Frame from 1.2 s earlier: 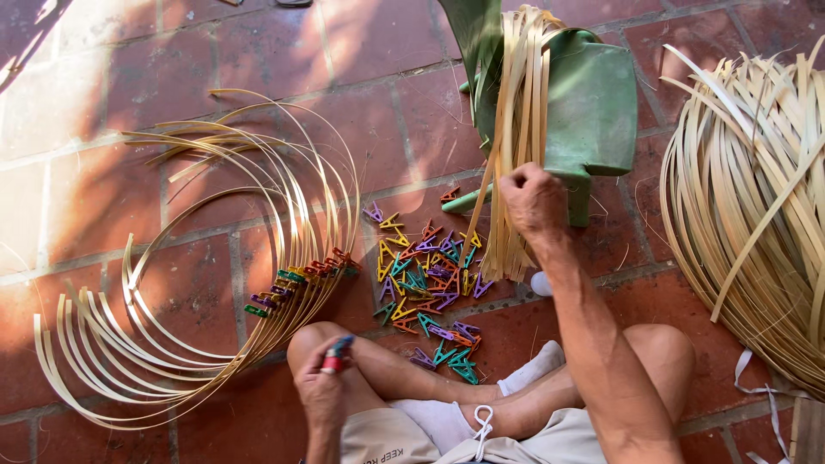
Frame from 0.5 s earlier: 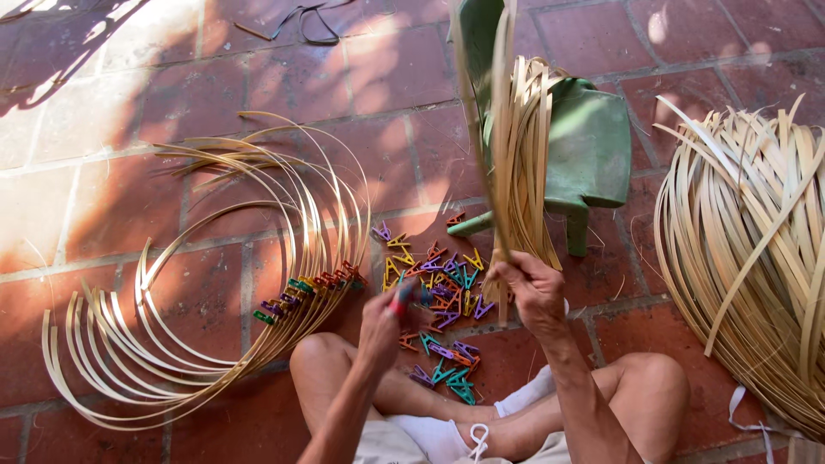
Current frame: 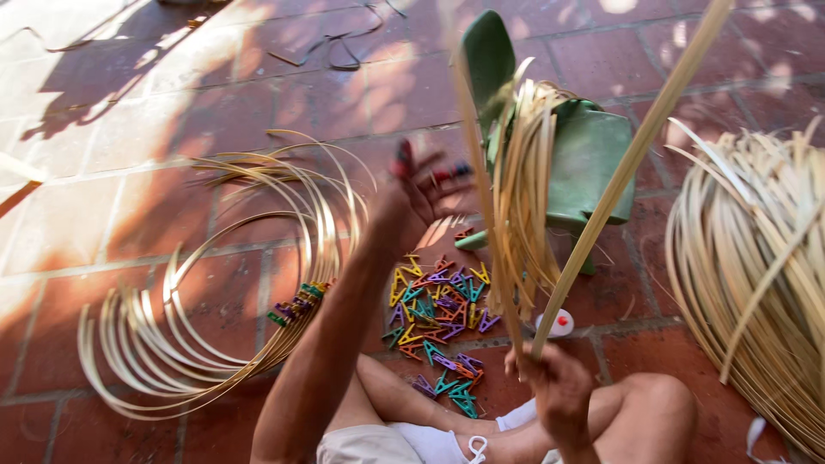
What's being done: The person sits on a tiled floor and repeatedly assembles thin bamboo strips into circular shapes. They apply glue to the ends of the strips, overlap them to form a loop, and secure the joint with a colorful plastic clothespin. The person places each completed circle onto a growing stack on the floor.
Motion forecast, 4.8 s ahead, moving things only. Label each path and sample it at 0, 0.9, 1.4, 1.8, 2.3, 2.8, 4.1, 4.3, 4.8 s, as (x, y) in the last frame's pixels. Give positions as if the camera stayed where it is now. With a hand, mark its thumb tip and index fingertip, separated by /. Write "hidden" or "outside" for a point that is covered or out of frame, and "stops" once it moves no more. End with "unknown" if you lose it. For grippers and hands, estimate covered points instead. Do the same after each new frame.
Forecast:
long thin bamboo strip: (632, 161) (463, 205) (426, 202) (430, 199) (444, 223) (424, 283) (436, 269) (441, 269) (448, 268)
long thin bamboo strip: (481, 180) (371, 345) (364, 360) (364, 364) (371, 376) (407, 399) (401, 394) (395, 395) (395, 402)
white glue bottle with red nozzle: (554, 322) (554, 322) (554, 322) (554, 322) (554, 322) (554, 322) (585, 440) (577, 429) (613, 445)
left hand: (399, 153)/(440, 153) (405, 429)/(405, 385) (396, 426)/(395, 381) (393, 425)/(398, 384) (425, 430)/(421, 392) outside/(449, 424) outside/(458, 414) outside/(461, 408) outside/(469, 410)
right hand: (524, 364)/(518, 354) (473, 231)/(458, 236) (431, 204)/(422, 217) (429, 211)/(418, 218) (441, 379)/(428, 321) (464, 456)/(440, 379) (574, 461)/(559, 394) (554, 451)/(539, 396) outside/(593, 426)

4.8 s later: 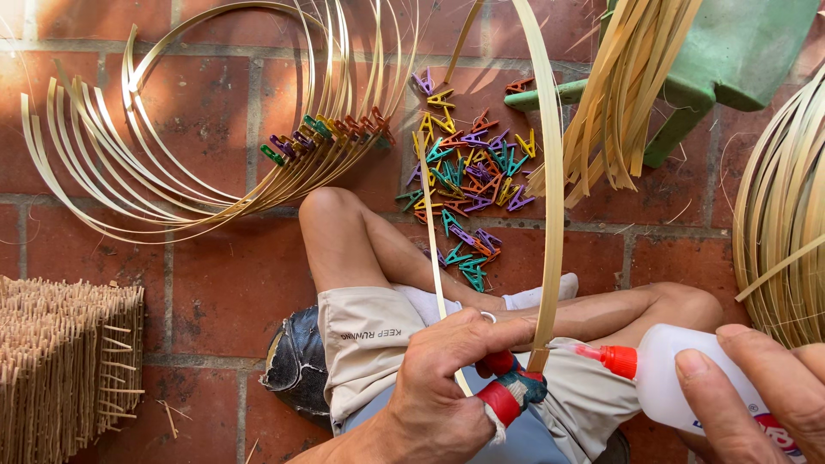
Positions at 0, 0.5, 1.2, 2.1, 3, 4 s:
long thin bamboo strip: (550, 129) (544, 119) (475, 117) (521, 108) (526, 113) (511, 108)
long thin bamboo strip: (440, 294) (440, 285) (465, 267) (442, 282) (447, 288) (432, 279)
white glue bottle with red nozzle: (703, 384) (661, 311) (596, 220) stops
purple plastic clothespin: hidden hidden hidden (537, 356) (528, 359) (521, 347)
left hand: (526, 383)/(543, 325) (518, 373)/(528, 318) (476, 381)/(477, 336) (495, 384)/(507, 338) (478, 385)/(489, 343) (472, 371)/(483, 327)
right hand: (684, 400)/(684, 361) (629, 329)/(680, 261) (516, 243)/(532, 233) (570, 383)/(535, 345) (576, 355)/(549, 310) (549, 324)/(545, 302)

